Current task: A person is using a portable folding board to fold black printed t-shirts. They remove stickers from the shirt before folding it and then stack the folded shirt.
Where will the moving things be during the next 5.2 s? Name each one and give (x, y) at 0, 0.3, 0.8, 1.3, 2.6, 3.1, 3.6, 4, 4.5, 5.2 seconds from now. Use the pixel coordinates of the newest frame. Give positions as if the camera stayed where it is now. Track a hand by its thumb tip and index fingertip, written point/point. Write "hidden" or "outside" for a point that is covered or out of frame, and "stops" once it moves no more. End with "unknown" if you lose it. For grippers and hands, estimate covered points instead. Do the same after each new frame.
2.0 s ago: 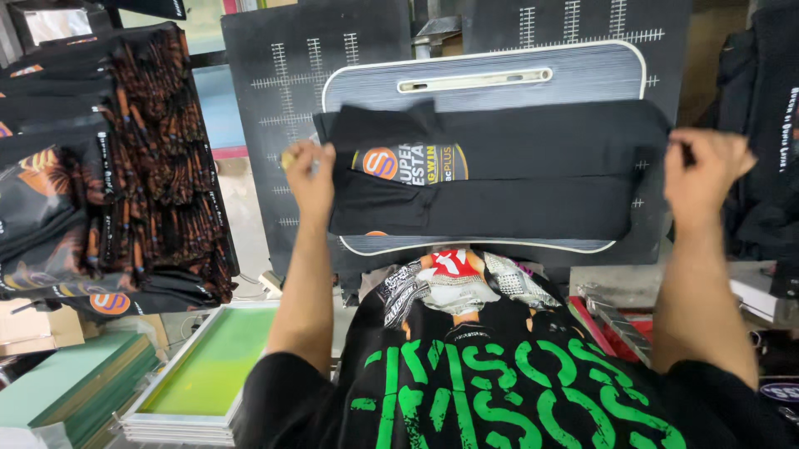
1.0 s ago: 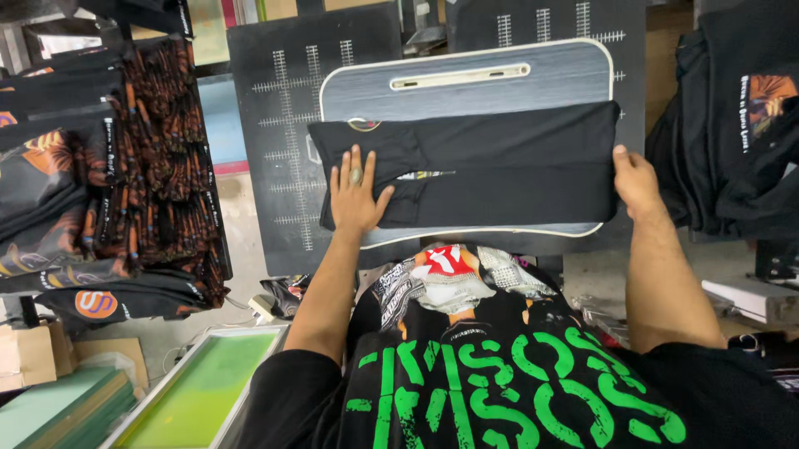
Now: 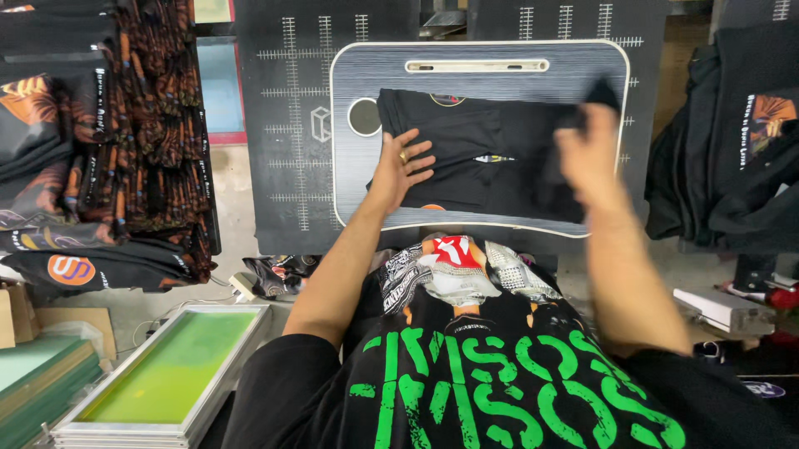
black printed t-shirt: (487, 156) (459, 151) (460, 152) (472, 167) (462, 192) outside outside stops
black printed t-shirt: (752, 131) (752, 131) (752, 131) (752, 131) (752, 131) (752, 131) (752, 131) (752, 131) (781, 163) outside
small clear film for orange logo: hidden hidden hidden hidden hidden hidden hidden hidden outside (786, 73)
left hand: (386, 134)/(418, 131) (392, 125)/(405, 130) (387, 168)/(371, 139) (415, 230)/(421, 204) (395, 177)/(394, 165) outside outside (373, 63)/(380, 60) (436, 138)/(440, 138) (423, 166)/(427, 162)
right hand: (564, 134)/(579, 109) (450, 155)/(465, 118) (504, 208)/(506, 184) (531, 220)/(526, 210) (539, 172)/(533, 158) outside outside (647, 79)/(650, 64) (720, 204)/(735, 204) outside

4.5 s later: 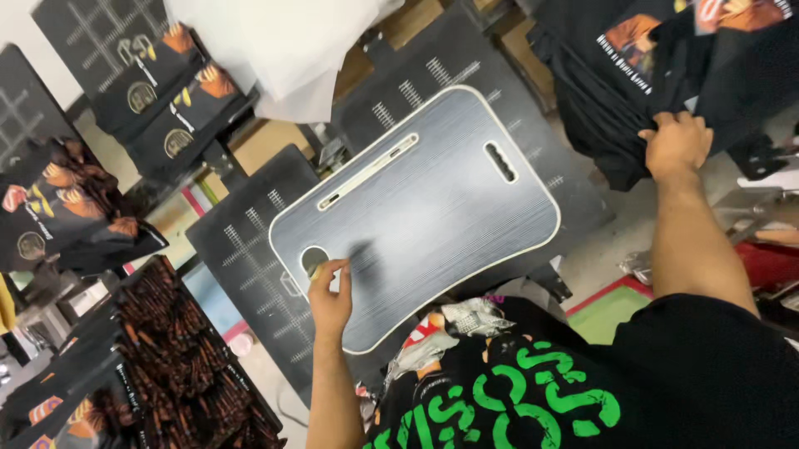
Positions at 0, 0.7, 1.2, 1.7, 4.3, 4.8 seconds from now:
black printed t-shirt: (668, 62) (771, 60) (529, 137) (437, 213) (409, 238) (421, 243)
small clear film for orange logo: (724, 12) (567, 40) (438, 63) (373, 224) hidden hidden
left hand: (344, 268)/(348, 264) (351, 292)/(355, 284) (357, 277)/(381, 261) (390, 289)/(391, 278) (272, 271)/(262, 262) (268, 253)/(260, 256)
right hand: (643, 130)/(656, 121) outside/(798, 16) (411, 235)/(407, 235) (409, 325)/(395, 301) (455, 122)/(457, 90) (499, 101)/(500, 96)

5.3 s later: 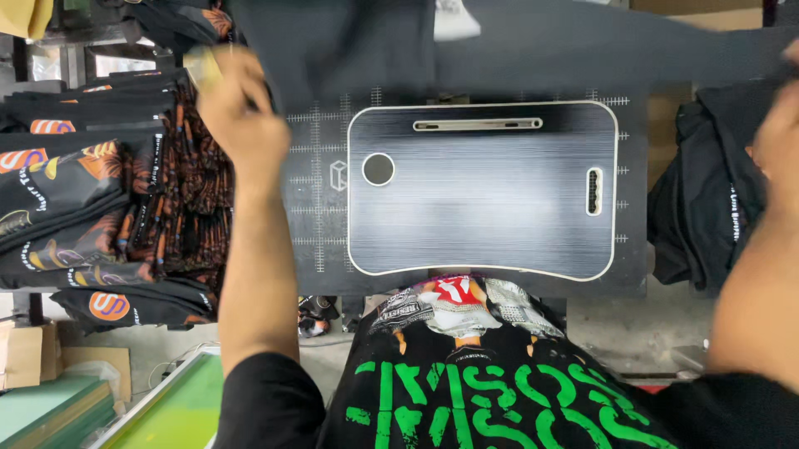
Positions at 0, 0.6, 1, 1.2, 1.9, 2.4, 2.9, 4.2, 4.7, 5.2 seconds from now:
black printed t-shirt: (474, 44) (492, 150) (492, 157) (495, 154) (473, 162) (473, 167) (483, 176) (486, 150) (489, 173) (485, 185)
large translucent transfer film: hidden (432, 136) (434, 137) (432, 136) (485, 9) (478, 12) hidden hidden hidden hidden
left hand: (256, 107)/(262, 111) (354, 273)/(360, 276) (398, 215)/(375, 189) (403, 223)/(372, 193) (387, 251)/(356, 222) (390, 258)/(361, 224) (388, 275)/(378, 273) (347, 183)/(342, 193) (343, 222)/(336, 230) (345, 245)/(336, 247)
right hand: (776, 104)/(757, 79) (631, 268)/(621, 249) (497, 202)/(494, 190) (474, 197)/(472, 187) outside (568, 53)/(565, 53) (583, 288)/(598, 244) (631, 180)/(629, 188) (648, 224)/(648, 228) (641, 245)/(643, 247)

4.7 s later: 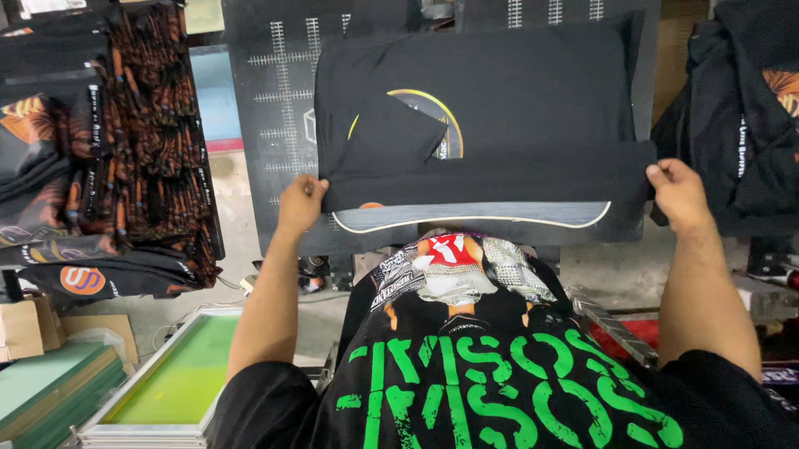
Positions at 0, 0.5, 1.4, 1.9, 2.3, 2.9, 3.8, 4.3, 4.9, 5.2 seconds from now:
black printed t-shirt: (481, 118) (477, 132) (473, 137) (474, 132) (470, 127) (484, 125) (478, 164) (471, 165) (500, 142) (451, 147)
left hand: (324, 181)/(318, 190) (328, 206)/(319, 209) (364, 146)/(359, 141) (339, 197)/(340, 193) (328, 85)/(319, 80) (359, 5)/(354, 21) (365, 158)/(344, 143) (371, 183)/(339, 148) (404, 143)/(386, 107) (328, 131)/(380, 118)
right hand: (650, 166)/(650, 170) (641, 189)/(643, 191) (437, 156)/(441, 152) (423, 215)/(424, 207) (589, 62)/(585, 50) (642, 21)/(628, 23) (636, 153)/(636, 145) (604, 135)/(616, 143) (683, 117)/(692, 119) (526, 94)/(537, 84)

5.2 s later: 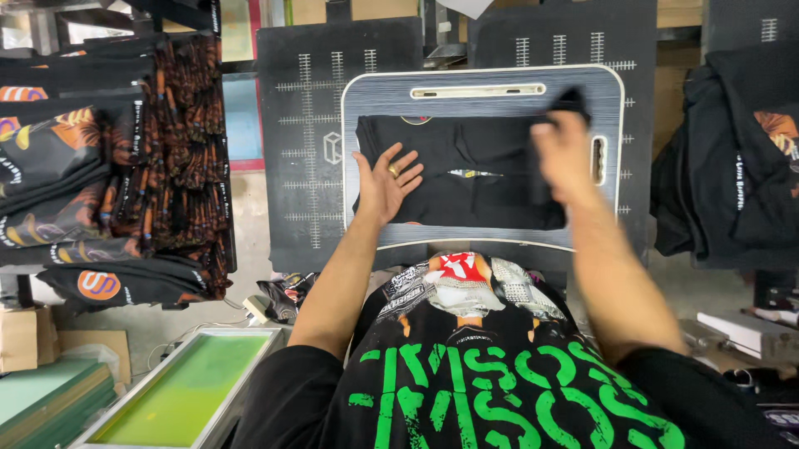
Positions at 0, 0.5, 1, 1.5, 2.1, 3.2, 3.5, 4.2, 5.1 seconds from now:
black printed t-shirt: (464, 172) (431, 169) (437, 174) (464, 207) (473, 205) outside outside outside outside
black printed t-shirt: (743, 156) (743, 156) (743, 156) (743, 156) (743, 156) hidden hidden (730, 177) outside
left hand: (350, 153)/(398, 143) (383, 159)/(374, 142) (408, 240)/(398, 192) (409, 241)/(411, 234) (408, 207)/(404, 180) outside outside (366, 175)/(366, 164) (498, 169)/(508, 147)
right hand: (535, 126)/(545, 118) (469, 193)/(469, 175) (496, 249)/(485, 215) (543, 224)/(540, 214) (527, 189)/(539, 177) outside outside (705, 163)/(724, 154) (779, 138)/(768, 126)

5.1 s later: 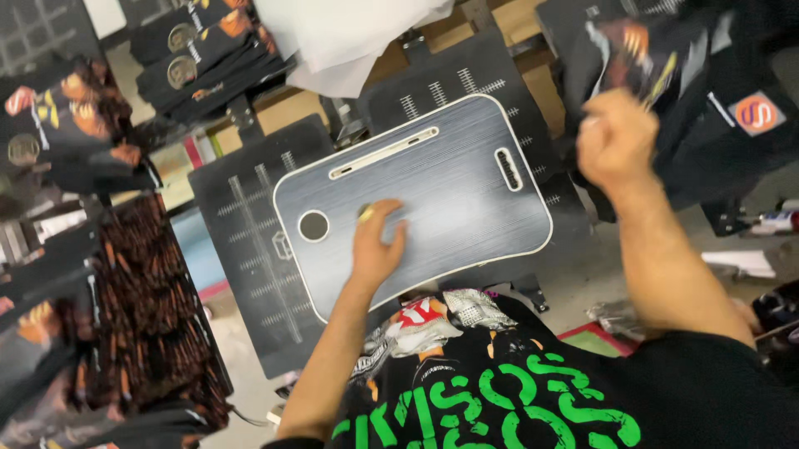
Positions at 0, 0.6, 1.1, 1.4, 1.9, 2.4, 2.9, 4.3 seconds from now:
black printed t-shirt: (680, 94) (517, 306) (375, 127) (372, 159) (410, 242) stops
small clear film for orange logo: (757, 114) (557, 107) (436, 102) (378, 100) (429, 200) (427, 193) (426, 191) (357, 39)
small grey translucent film: hidden hidden hidden (292, 153) (348, 235) (349, 230) (346, 227) hidden
left hand: (402, 225)/(399, 205) (442, 280)/(426, 236) (227, 211)/(222, 219) (286, 296)/(291, 285) (343, 293)/(332, 289) (369, 245)/(362, 239) (364, 238)/(360, 238) (344, 207)/(348, 206)
right hand: (593, 120)/(583, 114) (636, 395)/(650, 372) unknown

